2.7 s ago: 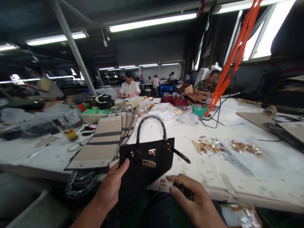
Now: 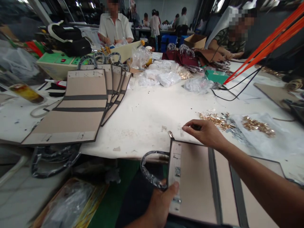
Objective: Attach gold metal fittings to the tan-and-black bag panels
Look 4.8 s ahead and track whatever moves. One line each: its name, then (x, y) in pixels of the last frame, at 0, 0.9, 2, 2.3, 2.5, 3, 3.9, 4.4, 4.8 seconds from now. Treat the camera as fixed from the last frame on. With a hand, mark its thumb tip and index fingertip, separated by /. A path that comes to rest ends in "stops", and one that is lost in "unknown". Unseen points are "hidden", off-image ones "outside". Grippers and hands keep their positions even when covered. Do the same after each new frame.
tan-and-black bag panel with gold clasp: (226, 187) (228, 180) (234, 188) (229, 183) (232, 183) (227, 181) (227, 178) (226, 185) (224, 209)
tape-wrapped hand tool: hidden (192, 162) (193, 150) (186, 145) (186, 145) (184, 147) (191, 135) (195, 140) (199, 144)
left hand: (178, 180)/(182, 179) (182, 173)/(182, 171) (182, 177)/(182, 173) (166, 177)/(159, 166) (155, 166)/(147, 150) (176, 151)/(173, 142) (177, 164)/(176, 165) (174, 194)/(185, 183) outside
right hand: (183, 129)/(186, 132) (185, 149)/(190, 166) (183, 151)/(185, 154) (183, 147)/(183, 148) (183, 147)/(183, 147) (183, 148)/(181, 140) (187, 137)/(186, 133) (182, 153)/(180, 150) (183, 157)/(183, 155)

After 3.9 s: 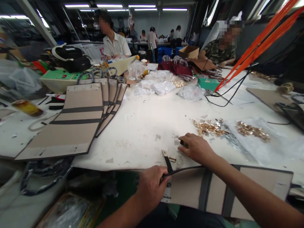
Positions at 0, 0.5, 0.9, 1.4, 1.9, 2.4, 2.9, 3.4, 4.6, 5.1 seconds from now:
tan-and-black bag panel with gold clasp: (219, 190) (214, 199) (210, 227) outside outside outside outside outside (210, 199) (207, 200)
tape-wrapped hand tool: (184, 144) (189, 149) (193, 154) (199, 162) stops
left hand: (169, 176)/(169, 176) (164, 210)/(173, 197) outside outside outside outside outside outside (166, 156)/(167, 153) (160, 163)/(165, 154)
right hand: (180, 146)/(179, 141) (176, 163)/(174, 160) (177, 168)/(177, 165) (179, 173)/(179, 169) outside outside outside outside (173, 158)/(170, 152) (170, 162)/(166, 155)

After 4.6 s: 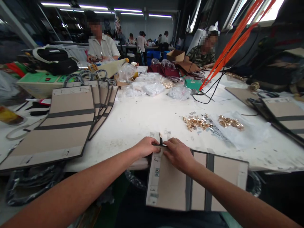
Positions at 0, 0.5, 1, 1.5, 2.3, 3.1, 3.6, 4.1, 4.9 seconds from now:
tan-and-black bag panel with gold clasp: (199, 181) (197, 182) (197, 184) (196, 185) (194, 181) (192, 191) (190, 192) (192, 193) (198, 189)
left hand: (160, 150)/(160, 148) (155, 157)/(159, 148) (152, 160)/(158, 148) (153, 159)/(159, 149) (152, 161)/(157, 149) (153, 164)/(156, 150) (153, 164)/(156, 150) (153, 164)/(156, 150) (156, 151)/(154, 151)
right hand: (166, 151)/(163, 146) (164, 155)/(160, 150) (159, 161)/(160, 148) (156, 162)/(159, 148) (200, 132)/(197, 132) (160, 153)/(160, 157) (160, 152)/(160, 156) (160, 152)/(161, 155) (161, 152)/(162, 154)

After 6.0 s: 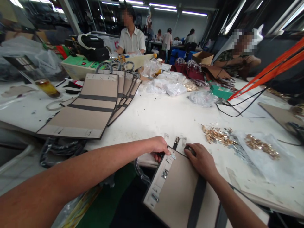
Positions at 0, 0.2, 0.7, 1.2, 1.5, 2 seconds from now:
tan-and-black bag panel with gold clasp: (207, 206) (208, 200) (207, 200) stops
tape-wrapped hand tool: (194, 152) (204, 151) (194, 152) (178, 144) stops
right hand: (186, 149)/(186, 145) (198, 141)/(196, 140) (207, 133)/(201, 147) (181, 134)/(182, 148) (177, 135)/(179, 150) (175, 133)/(178, 148)

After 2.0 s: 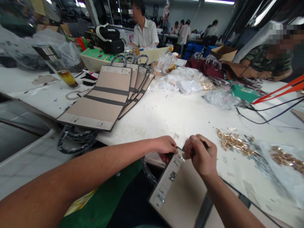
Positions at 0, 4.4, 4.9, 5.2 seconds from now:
tan-and-black bag panel with gold clasp: (216, 209) outside stops
tape-wrapped hand tool: (197, 149) (254, 172) (260, 175) (262, 179)
right hand: (190, 133)/(192, 150) (235, 159)/(235, 168) (237, 162)/(238, 170) (237, 163)/(239, 173)

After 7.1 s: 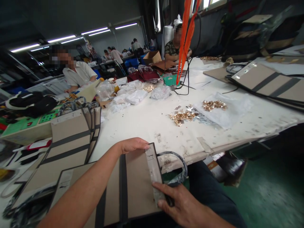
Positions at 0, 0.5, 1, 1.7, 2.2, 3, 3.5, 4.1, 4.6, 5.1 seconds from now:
tan-and-black bag panel: (112, 190) (116, 193) (116, 197) (118, 198) (118, 199) (118, 197) (118, 196) (119, 188) (119, 196) (118, 196)
tape-wrapped hand tool: (169, 199) (171, 209) (176, 210) (185, 200) (169, 167) (164, 167) (170, 150) (188, 119) (195, 136) (162, 151)
small silver backing plate: hidden hidden hidden hidden hidden hidden hidden hidden (177, 130) (155, 158)
left hand: (150, 148)/(151, 151) (151, 154)/(157, 143) (155, 154)/(157, 145) (155, 156)/(158, 150) (155, 167)/(157, 157) (156, 170)/(156, 156) (155, 170)/(155, 156) (155, 170)/(154, 154) (157, 172)/(155, 156) (157, 173)/(154, 157)
right hand: (160, 204)/(153, 184) (164, 213)/(156, 184) (164, 209)/(160, 184) (173, 197)/(166, 181) (165, 165)/(162, 157) (162, 166)/(159, 156) (166, 151)/(166, 149) (185, 121)/(187, 122) (179, 131)/(179, 132) (156, 158)/(157, 159)

